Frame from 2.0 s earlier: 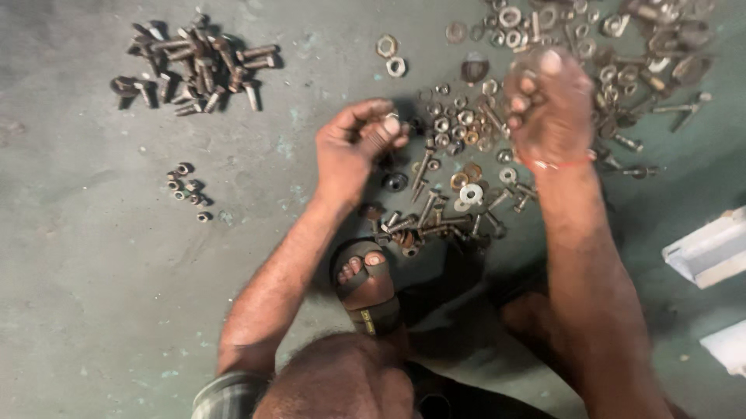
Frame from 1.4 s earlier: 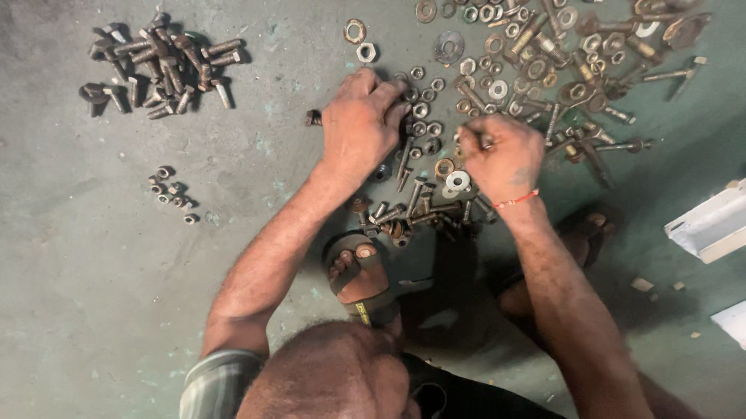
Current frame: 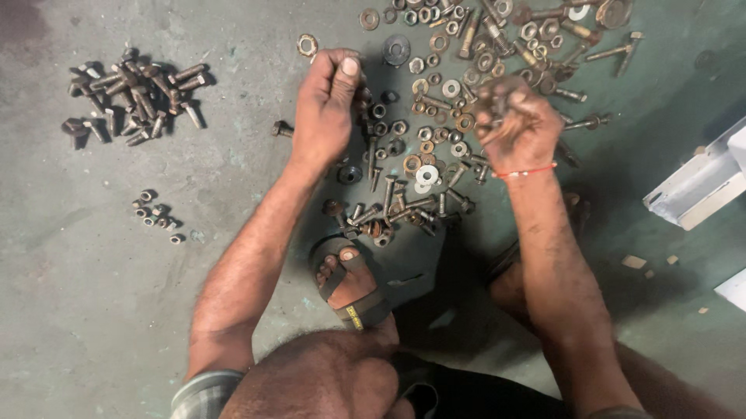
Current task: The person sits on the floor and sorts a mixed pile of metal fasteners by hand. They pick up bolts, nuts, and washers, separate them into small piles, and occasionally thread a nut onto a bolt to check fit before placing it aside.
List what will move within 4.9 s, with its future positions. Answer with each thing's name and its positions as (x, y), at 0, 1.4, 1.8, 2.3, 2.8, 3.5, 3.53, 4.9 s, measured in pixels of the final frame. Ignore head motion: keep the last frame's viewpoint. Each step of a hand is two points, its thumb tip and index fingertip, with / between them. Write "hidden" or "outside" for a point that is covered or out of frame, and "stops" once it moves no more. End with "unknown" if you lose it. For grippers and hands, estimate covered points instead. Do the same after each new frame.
handful of small nuts: (359, 79) (381, 199) (253, 215) (153, 206) (163, 221) (163, 221) (163, 221) hidden
left hand: (360, 44)/(369, 49) (357, 174)/(385, 173) (236, 203)/(241, 194) (158, 204)/(134, 191) (184, 201)/(142, 187) (419, 129)/(430, 105) (419, 130)/(431, 104) (419, 122)/(433, 107)
right hand: (480, 74)/(475, 62) (445, 155)/(434, 148) (447, 127)/(446, 120) (461, 112)/(464, 99) (437, 134)/(450, 117) (441, 118)/(443, 98) (441, 117)/(444, 100) (438, 160)/(438, 145)

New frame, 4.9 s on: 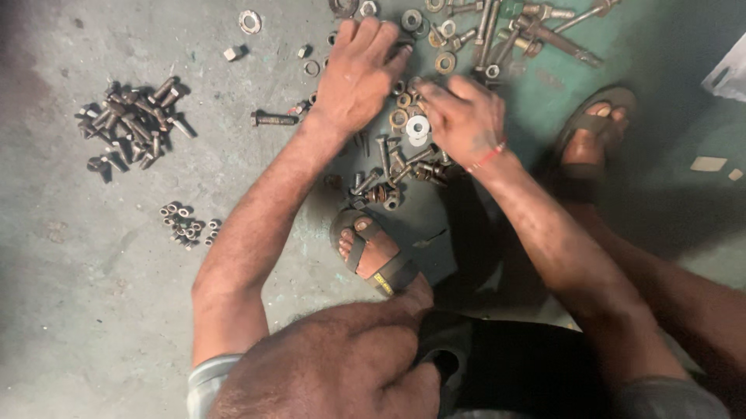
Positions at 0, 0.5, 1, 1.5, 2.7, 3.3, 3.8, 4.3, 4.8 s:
handful of small nuts: hidden hidden hidden hidden hidden (398, 171) (388, 175) (333, 180) (168, 227)
left hand: (396, 67)/(407, 46) (347, 75)/(334, 69) (329, 138)/(321, 124) (355, 105)/(351, 93) (387, 153)/(391, 141) (396, 150)/(408, 156) (409, 169)/(398, 155) (319, 164)/(328, 157) (175, 223)/(155, 213)
right hand: (430, 103)/(424, 86) (506, 75)/(504, 67) (489, 50)/(493, 33) (438, 134)/(448, 121) (462, 179)/(470, 168) (456, 134)/(447, 139) (450, 136)/(443, 141) (393, 127)/(384, 118) (333, 65)/(323, 52)

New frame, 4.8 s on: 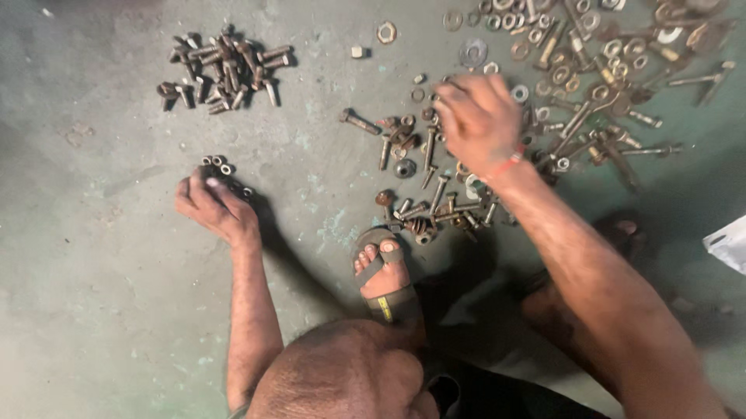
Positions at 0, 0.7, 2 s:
handful of small nuts: (207, 180) (222, 181) (222, 181)
left hand: (209, 176)/(193, 159) (364, 121)/(359, 101) (466, 37)/(460, 20)
right hand: (436, 103)/(436, 90) (507, 17)/outside (513, 12)/outside

